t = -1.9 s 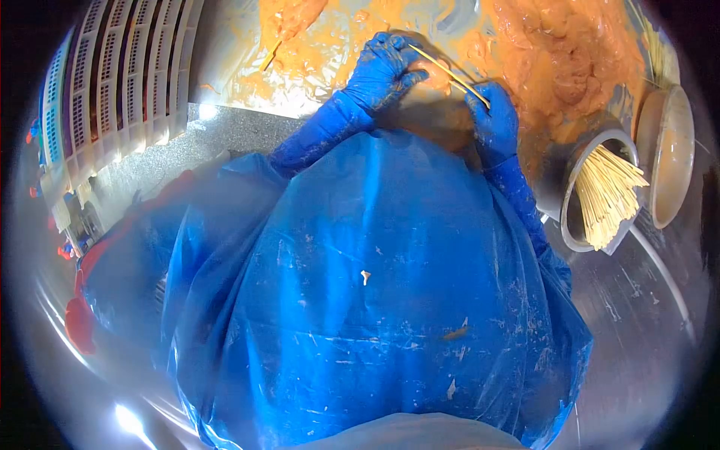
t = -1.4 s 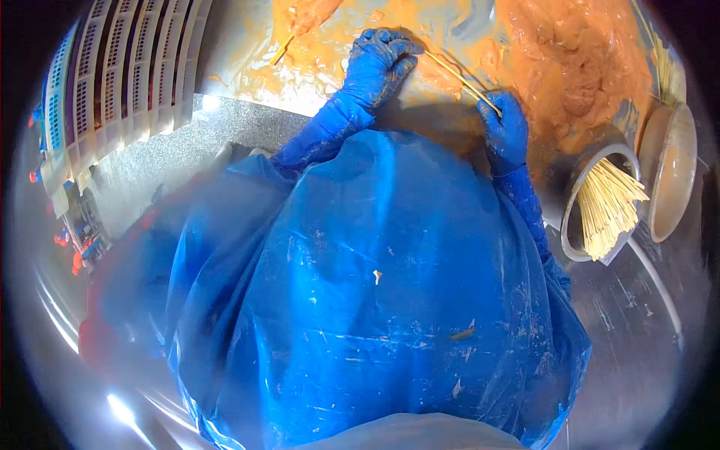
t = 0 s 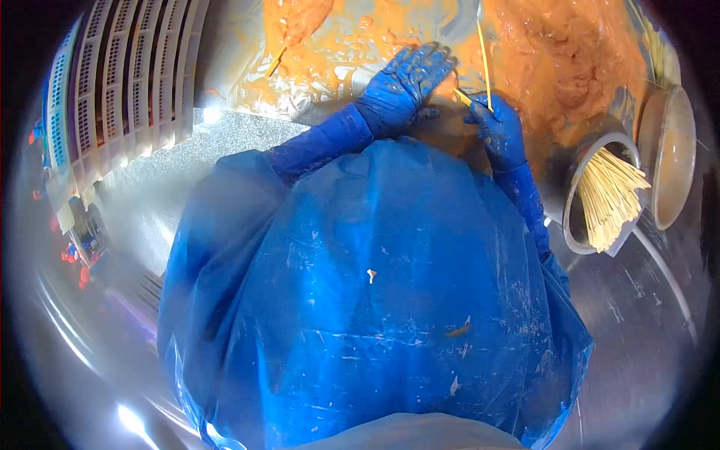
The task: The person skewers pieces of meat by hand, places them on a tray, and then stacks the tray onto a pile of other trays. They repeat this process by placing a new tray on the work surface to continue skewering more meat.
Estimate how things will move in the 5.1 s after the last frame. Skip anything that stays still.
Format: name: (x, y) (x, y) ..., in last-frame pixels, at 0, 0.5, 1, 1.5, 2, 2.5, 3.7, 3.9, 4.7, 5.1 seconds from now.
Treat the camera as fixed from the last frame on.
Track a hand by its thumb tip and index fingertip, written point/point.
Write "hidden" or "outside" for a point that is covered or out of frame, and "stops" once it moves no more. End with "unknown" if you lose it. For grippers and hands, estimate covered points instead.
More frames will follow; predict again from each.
meat skewer: (446, 85) (441, 80) (431, 67) outside (322, 14) stops
wooden skewer stick: (485, 64) (490, 57) (495, 64) (428, 23) (486, 77) (521, 84) (495, 100) (512, 99) (474, 124) (473, 123)
marinated meat piece: hidden hidden hidden hidden hidden hidden (440, 69) (451, 67) (447, 91) (449, 92)
left hand: (439, 108)/(456, 66) (434, 104)/(458, 71) (404, 67)/(403, 27) (411, 53)/(406, 3) outside outside (423, 76)/(441, 61) (435, 77)/(444, 63) (434, 95)/(447, 79) (435, 96)/(448, 85)
right hand: (473, 106)/(468, 102) (471, 101)/(464, 97) (483, 102)/(478, 99) (425, 61)/(415, 53) (510, 112)/(509, 106) (523, 127)/(525, 115) (517, 139)/(517, 129) (523, 140)/(524, 130) (497, 162)/(497, 149) (498, 160)/(495, 148)

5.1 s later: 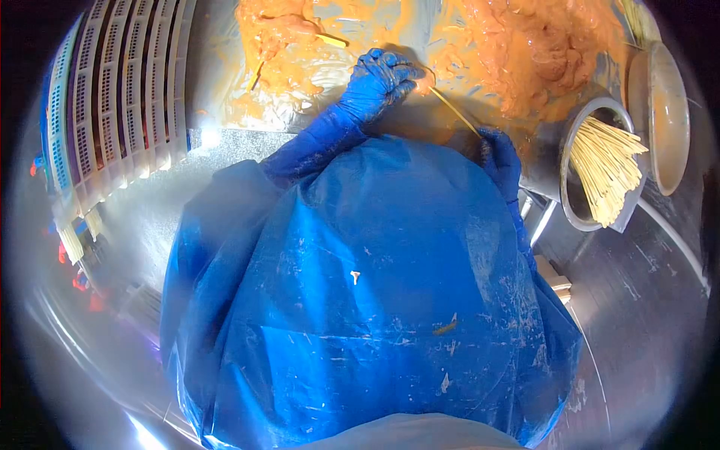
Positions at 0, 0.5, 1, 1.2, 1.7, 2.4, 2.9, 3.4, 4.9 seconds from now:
wooden skewer stick: (454, 110) (454, 109) (453, 105) (458, 107) (454, 104) (451, 99) (446, 96) stops
left hand: (410, 88)/(420, 75) (415, 89)/(424, 76) (414, 88)/(423, 72) (399, 77)/(408, 60) (408, 81)/(416, 68) (399, 78)/(406, 61) (406, 80)/(411, 61) (395, 65)/(396, 49) (404, 74)/(411, 44)
right hand: (485, 144)/(480, 133) (483, 139)/(479, 130) (479, 127)/(473, 116) (484, 129)/(479, 119) (481, 124)/(474, 115) (473, 115)/(468, 105) (463, 110)/(458, 100) (459, 105)/(450, 93) (464, 105)/(465, 101)

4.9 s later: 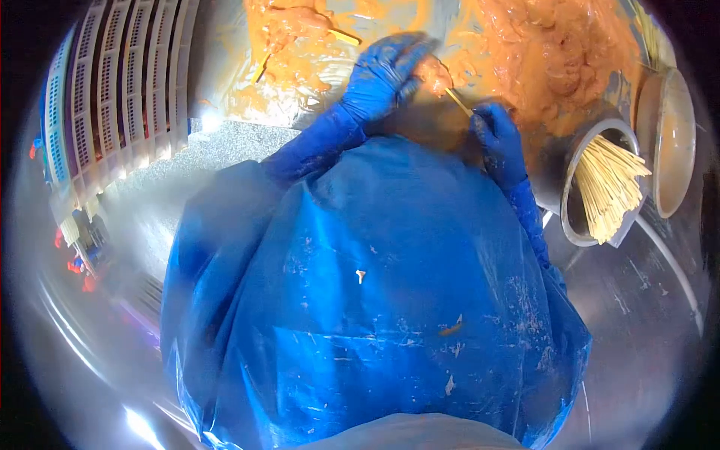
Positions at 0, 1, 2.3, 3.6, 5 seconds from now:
meat skewer: (306, 20) (306, 20) (309, 16) (36, 181) (55, 160)
wooden skewer stick: (458, 101) (460, 99) (458, 77) hidden (50, 150)
marinated meat piece: (432, 74) (434, 76) (425, 30) hidden (48, 150)
left hand: (415, 77)/(426, 49) (424, 73)/(432, 29) (364, 13)/(369, 18) (35, 195)/(38, 187) unknown
right hand: (474, 114)/(475, 110) (470, 110)/(466, 106) (456, 105)/(453, 89) unknown

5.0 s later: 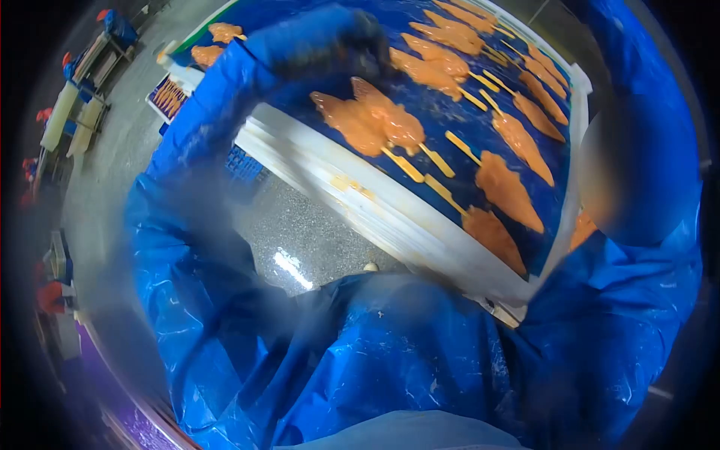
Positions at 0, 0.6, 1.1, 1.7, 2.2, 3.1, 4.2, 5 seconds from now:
meat skewer: (389, 116) (411, 120) (426, 117) (436, 54) (515, 129) stops
meat skewer: (521, 143) (521, 143) (521, 143) (521, 143) (521, 143) (505, 155) (511, 166) (511, 166)
meat skewer: (436, 55) (436, 55) (436, 55) (436, 55) (436, 55) (436, 55) (421, 74) (440, 77)

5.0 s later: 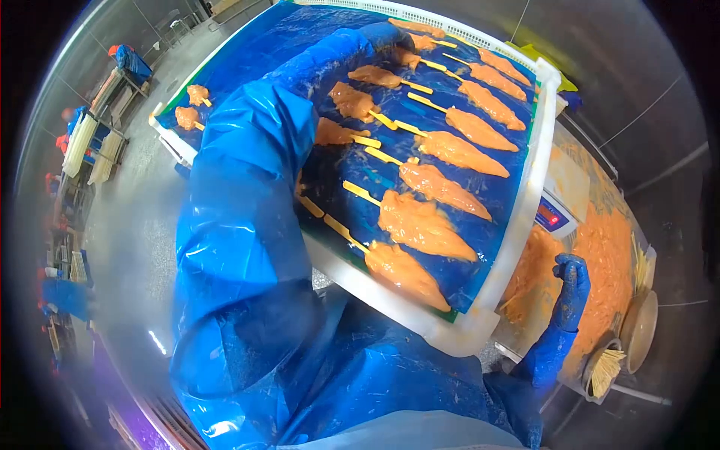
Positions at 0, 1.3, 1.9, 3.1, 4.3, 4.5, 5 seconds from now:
meat skewer: hidden (528, 281) (541, 289) (617, 259) (248, 55) (241, 56) (224, 61)
left hand: (405, 58)/(417, 52) (342, 128)/(351, 112) (521, 299)/(521, 289) (549, 353)/(563, 339) (230, 104)/(234, 90) (232, 100)/(236, 87) (231, 97)/(237, 85)
right hand: (570, 265)/(562, 261) (573, 297)/(567, 294) (538, 313)/(534, 314) (590, 261)/(579, 251) (286, 49)/(292, 47) (277, 48)/(284, 45) (265, 52)/(270, 47)

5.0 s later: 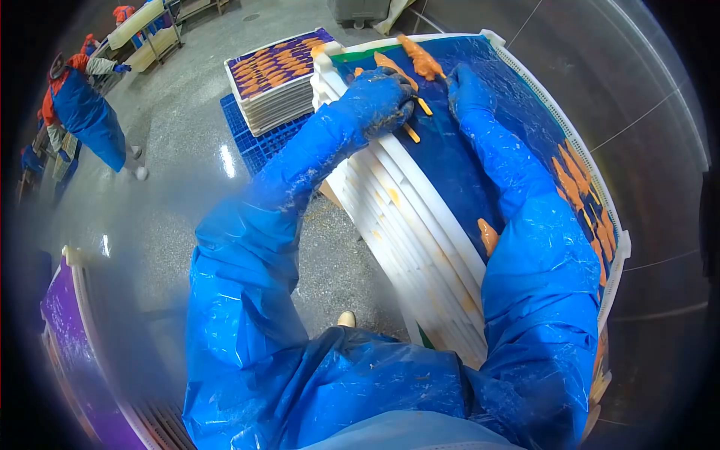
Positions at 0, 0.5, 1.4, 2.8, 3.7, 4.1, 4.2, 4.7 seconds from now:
meat skewer: (422, 60) (416, 66) (390, 74) hidden hidden hidden hidden hidden
left hand: (404, 105)/(413, 95) (404, 104)/(411, 94) (368, 106)/(388, 95) (383, 364)/(379, 362) (440, 439)/(436, 427) (592, 431)/(614, 415) (580, 392)/(592, 375) (529, 399)/(536, 395)
right hand: (449, 78)/(454, 76) (445, 87)/(451, 85) (665, 123)/(660, 121) (524, 387)/(519, 386) (519, 411)/(513, 407) (517, 422)/(514, 417) (519, 424)/(517, 420) (556, 427)/(556, 426)

